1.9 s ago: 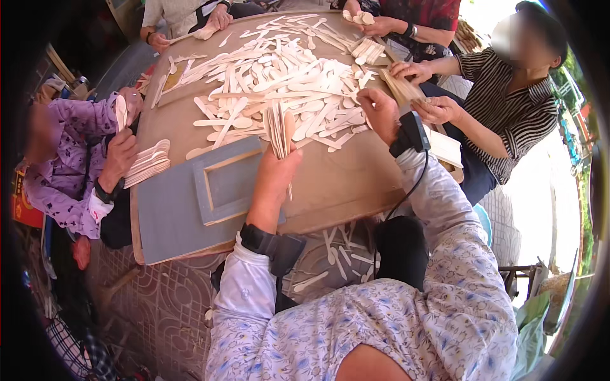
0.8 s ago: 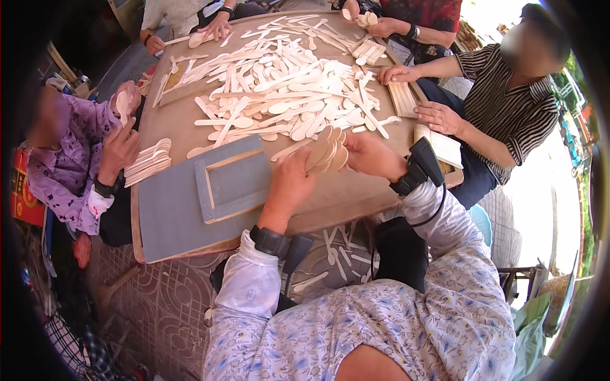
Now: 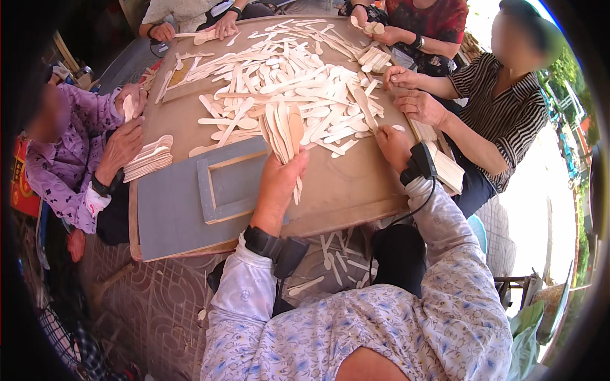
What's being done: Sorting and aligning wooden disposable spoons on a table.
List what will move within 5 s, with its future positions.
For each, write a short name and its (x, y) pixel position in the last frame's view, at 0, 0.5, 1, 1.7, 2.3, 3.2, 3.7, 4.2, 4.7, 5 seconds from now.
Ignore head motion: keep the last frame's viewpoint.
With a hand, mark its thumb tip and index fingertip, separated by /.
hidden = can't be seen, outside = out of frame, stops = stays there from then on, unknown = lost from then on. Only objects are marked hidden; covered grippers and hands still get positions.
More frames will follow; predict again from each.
large bundle of wooden spoons: (284, 137) (277, 137) (258, 137) (255, 137) (258, 139) (267, 141) (254, 142) (252, 146) (260, 137) (254, 138)
left hand: (304, 154)/(303, 151) (297, 151)/(297, 144) (286, 145)/(284, 141) (284, 145)/(280, 141) (285, 143)/(285, 140) (299, 149)/(293, 143) (282, 143)/(276, 139) (281, 144)/(275, 141) (286, 138)/(285, 131) (282, 138)/(277, 136)
right hand: (379, 132)/(379, 131) (309, 175)/(309, 171) (346, 94)/(341, 99) (338, 117)/(331, 117) (327, 117)/(329, 115) (337, 143)/(337, 138) (342, 105)/(343, 107) (315, 107)/(317, 108) (311, 157)/(313, 172) (306, 86)/(306, 88)

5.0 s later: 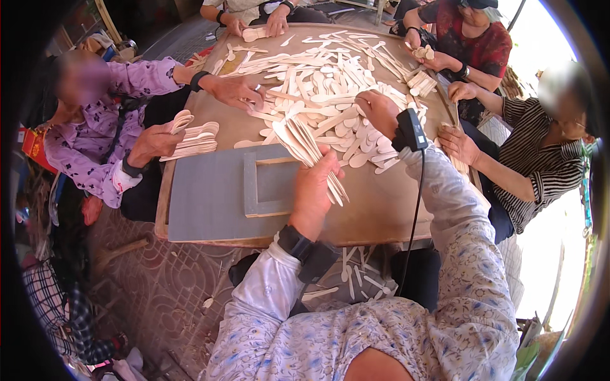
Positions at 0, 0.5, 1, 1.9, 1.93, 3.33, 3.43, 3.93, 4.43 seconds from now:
wooden spoon: hidden hidden hidden hidden hidden (340, 160) (332, 151) hidden hidden
left hand: (332, 154)/(327, 151) (329, 154)/(322, 149) (327, 153)/(323, 145) (325, 151)/(332, 151) (324, 151)/(333, 152) (333, 153)/(343, 148) (333, 153)/(342, 149) (326, 155)/(328, 150) (331, 159)/(325, 149)
right hand: (358, 102)/(357, 103) (357, 101)/(358, 99) (341, 156)/(341, 155) (350, 158)/(343, 152) (346, 172)/(338, 167) (352, 181)/(350, 176) (351, 179)/(344, 176) (360, 114)/(358, 109) (337, 108)/(336, 104)

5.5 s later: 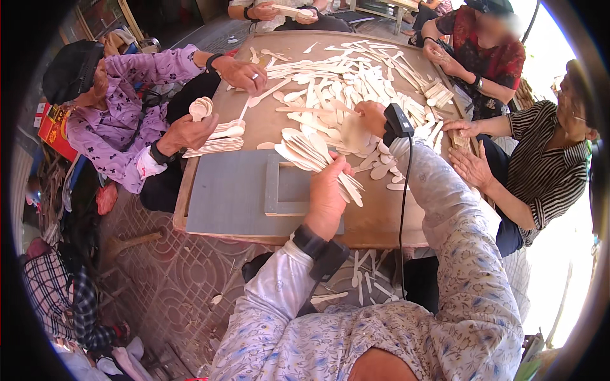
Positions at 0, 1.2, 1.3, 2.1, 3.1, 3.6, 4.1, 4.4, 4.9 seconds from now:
large bundle of wooden spoons: (313, 157) (318, 151) (319, 152) (310, 158) (322, 150) (361, 150) (330, 155) (329, 155) (319, 156)
left hand: (343, 158)/(336, 156) (340, 156)/(337, 150) (340, 156)/(338, 150) (334, 153)/(330, 154) (348, 156)/(343, 155) (373, 170)/(367, 153) (354, 162)/(346, 156) (357, 161)/(351, 155) (343, 158)/(342, 152)
right hand: (362, 118)/(358, 109) (360, 154)/(358, 150) (356, 160)/(354, 155) (353, 140)/(358, 137) (340, 131)/(342, 127) (366, 153)/(358, 150) (319, 144)/(317, 138) (332, 140)/(334, 136) (362, 179)/(367, 180)

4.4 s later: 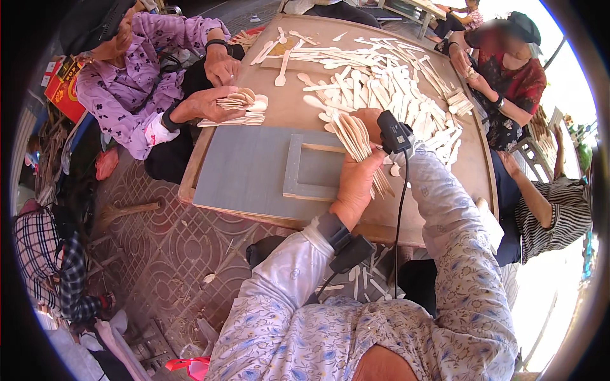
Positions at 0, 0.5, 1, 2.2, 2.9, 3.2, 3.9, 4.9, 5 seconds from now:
left hand: (384, 153)/(378, 147) (371, 148)/(369, 142) (372, 152)/(365, 144) (382, 155)/(376, 150) (381, 153)/(375, 140) (376, 151)/(370, 146) (376, 148)/(376, 142) (374, 148)/(379, 141) (376, 152)/(382, 145)
right hand: (355, 130)/(358, 126) (385, 173)/(388, 175) (366, 129)/(370, 125) (387, 123)/(396, 123) (387, 102)/(388, 98) (384, 113)/(385, 110) (387, 165)/(387, 162) (389, 156)/(388, 150) (387, 168)/(387, 161)

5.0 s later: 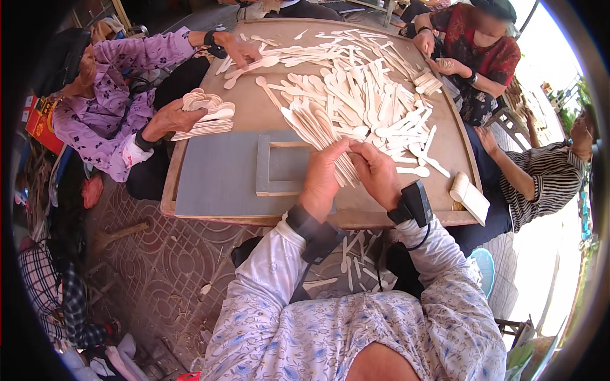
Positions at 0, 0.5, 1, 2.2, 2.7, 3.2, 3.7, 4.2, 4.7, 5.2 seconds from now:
large bundle of wooden spoons: (318, 134) (391, 171) (400, 169) (222, 160) (221, 164) (212, 166) (243, 153) (234, 173) stops
left hand: (342, 142)/(348, 134) (394, 187)/(388, 167) (397, 188)/(388, 170) (237, 163)/(217, 161) (226, 166)/(215, 168) (223, 165)/(208, 160) (301, 153)/(283, 136) (391, 165)/(387, 169) (384, 154)/(380, 148) (373, 146)/(372, 140)
right hand: (355, 155)/(354, 149) (426, 182)/(423, 139) (426, 157)/(421, 151) (378, 172)/(375, 168) (371, 174)/(369, 169) (363, 179)/(360, 175) (372, 176)/(369, 172) (406, 123)/(401, 120) (409, 114)/(404, 111) (406, 137)/(407, 132)

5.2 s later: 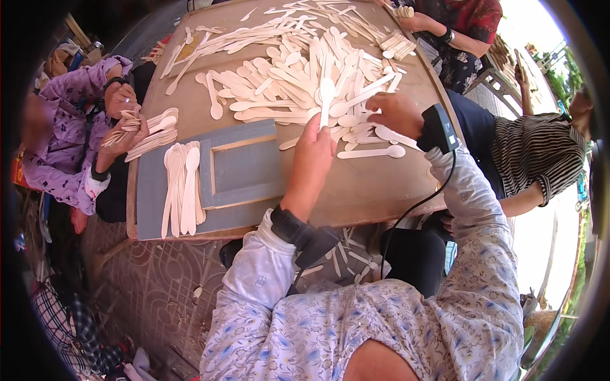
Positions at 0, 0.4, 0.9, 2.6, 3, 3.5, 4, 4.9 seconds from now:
small bunch of wooden spoons: (325, 103) (330, 122) (323, 117) (301, 128) (309, 129) (306, 124) (323, 122) (310, 134)
left hand: (326, 132)/(326, 123) (334, 143)/(334, 141) (334, 135)/(337, 137) (316, 132)/(326, 138) (319, 134)/(325, 145) (320, 131)/(328, 139) (331, 136)/(341, 143) (331, 142)/(336, 154)
right hand: (368, 113)/(368, 107) (368, 109)/(368, 105) (366, 116)/(368, 112) (339, 87)/(347, 90) (335, 86)/(348, 91) (332, 141)/(334, 142) (323, 79)/(313, 75) (330, 86)/(319, 84)

